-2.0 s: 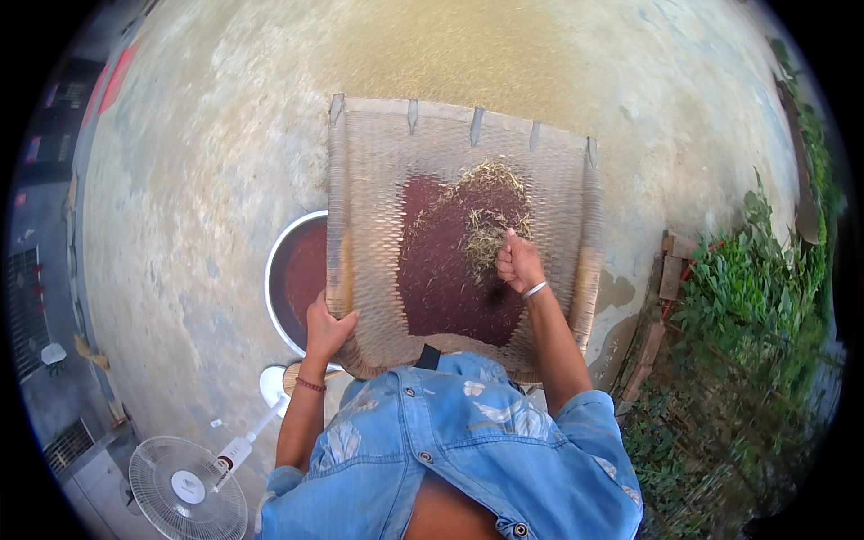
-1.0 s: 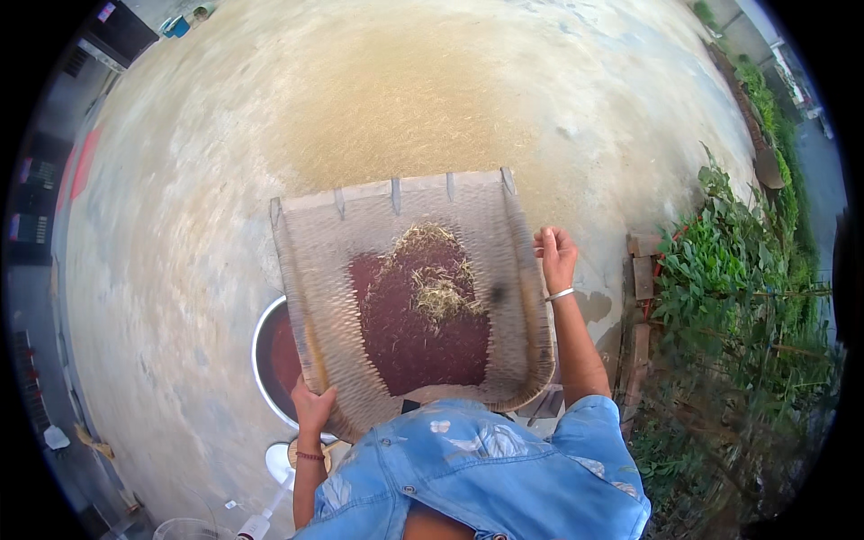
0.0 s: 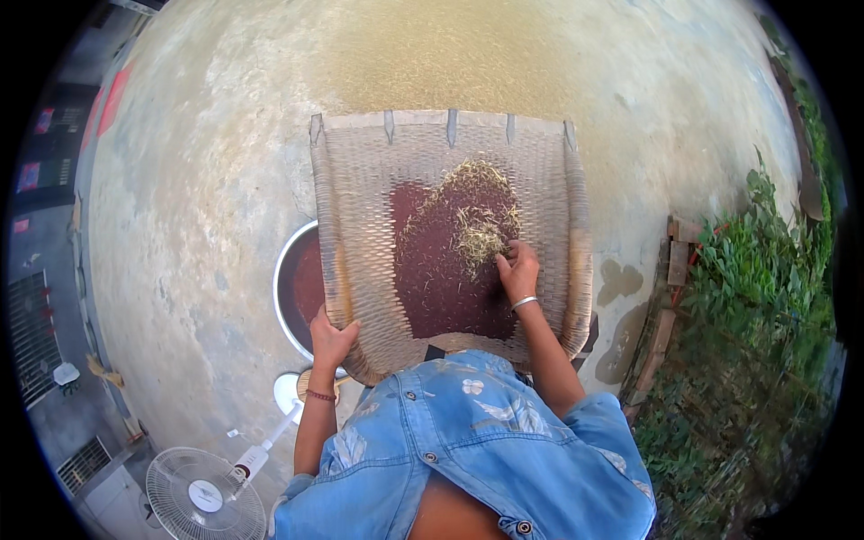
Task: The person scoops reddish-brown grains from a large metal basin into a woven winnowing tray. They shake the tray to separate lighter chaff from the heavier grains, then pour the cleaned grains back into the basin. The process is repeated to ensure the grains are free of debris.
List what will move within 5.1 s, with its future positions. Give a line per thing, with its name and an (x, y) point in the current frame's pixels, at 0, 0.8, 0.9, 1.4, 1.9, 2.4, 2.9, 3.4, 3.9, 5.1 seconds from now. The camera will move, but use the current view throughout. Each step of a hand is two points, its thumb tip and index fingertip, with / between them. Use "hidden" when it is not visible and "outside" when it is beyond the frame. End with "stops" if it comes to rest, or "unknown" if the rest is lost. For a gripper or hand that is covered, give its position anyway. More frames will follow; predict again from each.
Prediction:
right hand: (500, 257)/(511, 244) (466, 233)/(480, 235) (481, 223)/(492, 230) (510, 220)/(507, 217) (507, 212)/(493, 204) (533, 204)/(521, 201) (512, 191)/(500, 187) (522, 191)/(516, 197) (472, 250)/(461, 256) (468, 165)/(456, 157)

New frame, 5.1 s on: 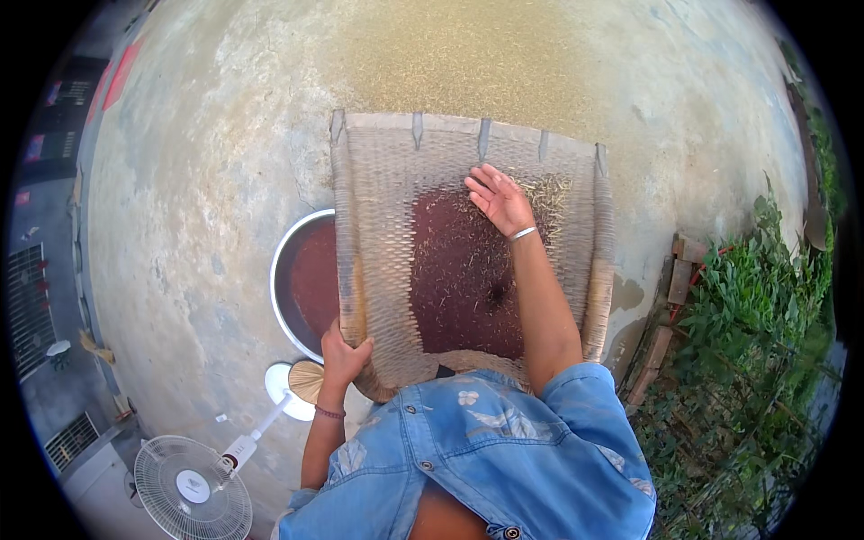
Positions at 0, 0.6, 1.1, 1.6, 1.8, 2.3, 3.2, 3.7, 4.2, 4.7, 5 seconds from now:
right hand: (494, 177)/(481, 167) (539, 174)/(528, 161) (548, 191)/(535, 180) (536, 226)/(523, 219) (557, 218)/(547, 208) (558, 179)/(550, 175) (604, 186)/(601, 181) (594, 259)/(607, 255) (589, 261)/(602, 257) (593, 272)/(608, 261) (591, 286)/(605, 277)

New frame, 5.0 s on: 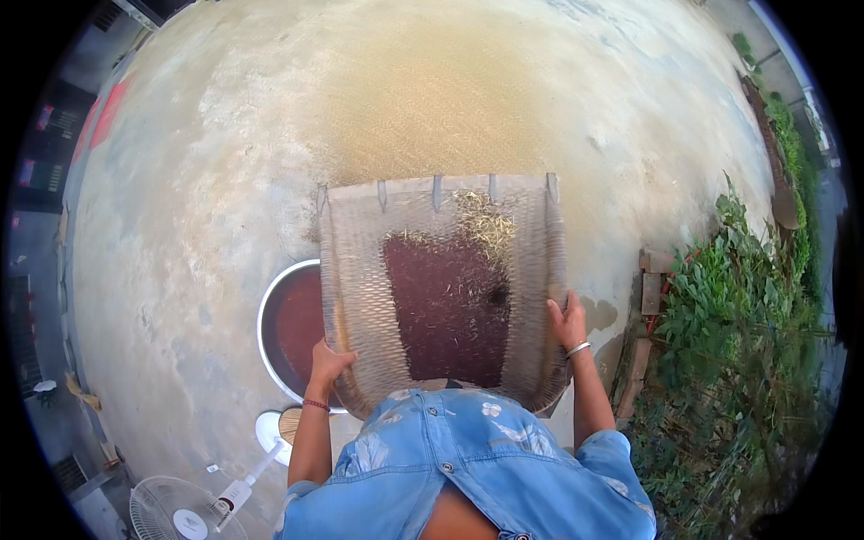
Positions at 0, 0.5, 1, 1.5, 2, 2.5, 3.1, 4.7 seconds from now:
left hand: (355, 354)/(346, 341) (355, 358)/(344, 341) (358, 365)/(345, 348) (359, 366)/(346, 351) stops
right hand: (549, 302)/(562, 293) (499, 246)/(490, 242) (503, 224)/(494, 218) (522, 209)/(514, 206) (528, 196)/(519, 197) (486, 186)/(478, 185) (540, 167)/(531, 165) (506, 229)/(502, 234)

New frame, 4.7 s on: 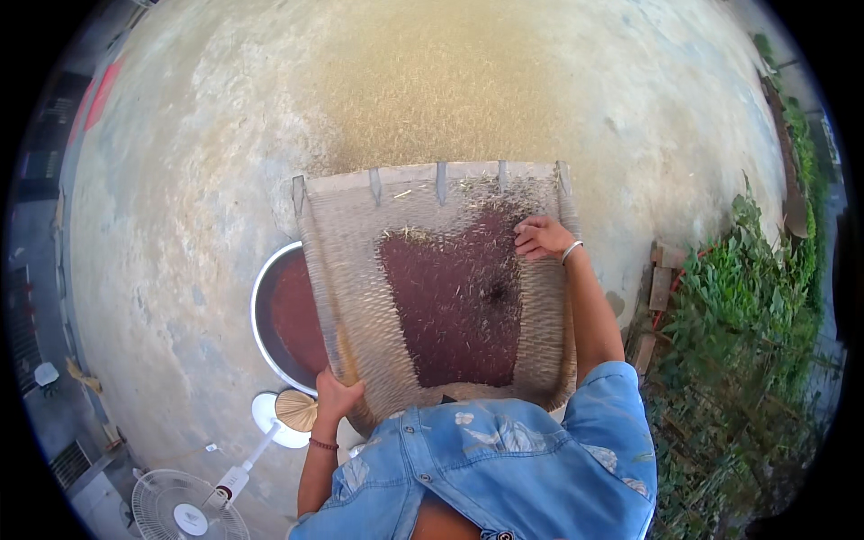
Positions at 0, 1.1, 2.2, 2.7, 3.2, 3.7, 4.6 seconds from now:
woven winnowing tray: (440, 289) (458, 271) (449, 284) (455, 264) (478, 263) (482, 279) (457, 296)
left hand: (362, 380)/(348, 362) (360, 348)/(348, 333) (358, 357)/(352, 341) (368, 340)/(361, 326) (385, 338)/(376, 325) (377, 352)/(369, 339) (358, 359)/(348, 341)
right hand: (525, 222)/(519, 227) (576, 288)/(586, 289) (571, 285)/(583, 283) (575, 259)/(585, 259) (596, 255)/(607, 257) (600, 279)/(613, 283) (569, 317)/(574, 316)

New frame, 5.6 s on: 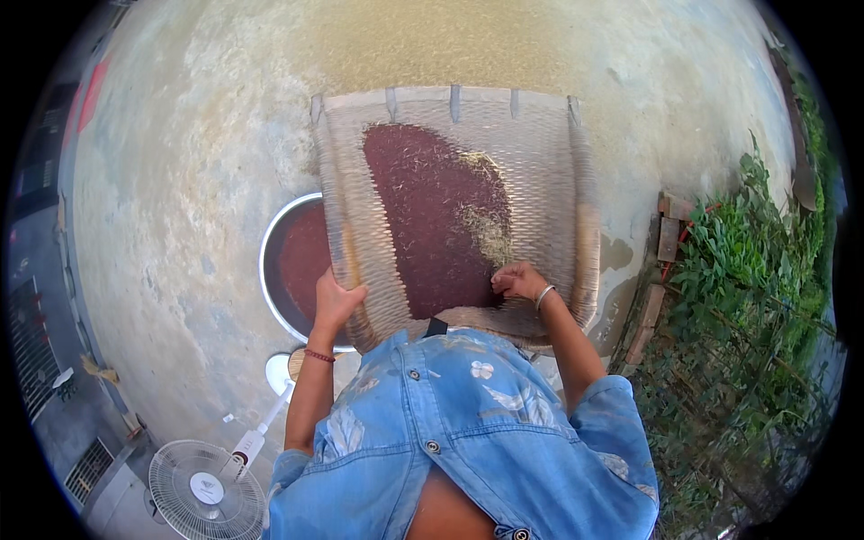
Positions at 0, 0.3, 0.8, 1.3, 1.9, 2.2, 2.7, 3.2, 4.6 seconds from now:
woven winnowing tray: (458, 216) (455, 217) (454, 221) (455, 224) (448, 220) (447, 215) (444, 213) stops
right hand: (497, 275)/(493, 279) (501, 267)/(494, 269) (518, 237)/(511, 239) (535, 197)/(530, 196) (506, 218)/(497, 218) (489, 228)/(479, 228) (480, 206)/(469, 201) (497, 195)/(496, 200) (497, 154)/(488, 153)

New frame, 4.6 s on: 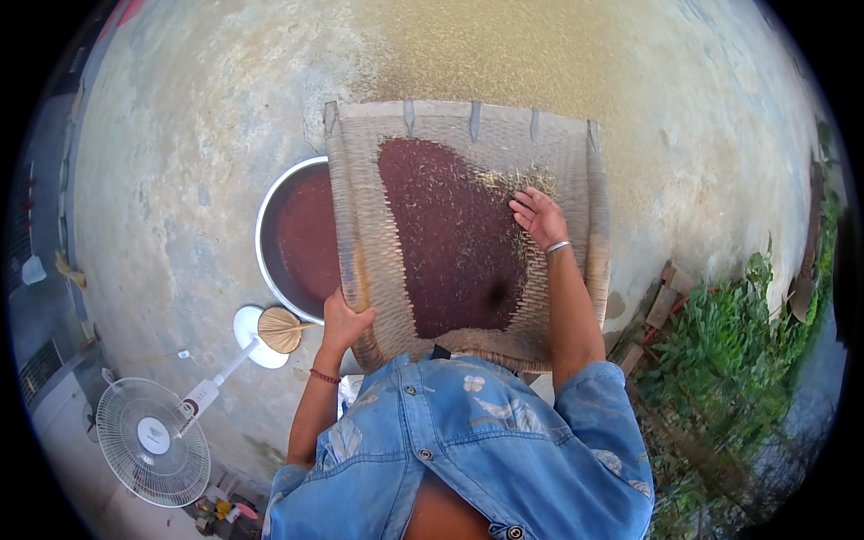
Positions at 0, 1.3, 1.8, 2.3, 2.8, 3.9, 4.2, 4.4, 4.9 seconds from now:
right hand: (540, 192)/(529, 186) (527, 182)/(515, 187) (554, 158)/(546, 164) (561, 134)/(548, 132) (572, 147)/(567, 150) (566, 126)/(560, 125) (561, 137)/(563, 140) (565, 139)/(567, 135) (525, 132)/(517, 132)

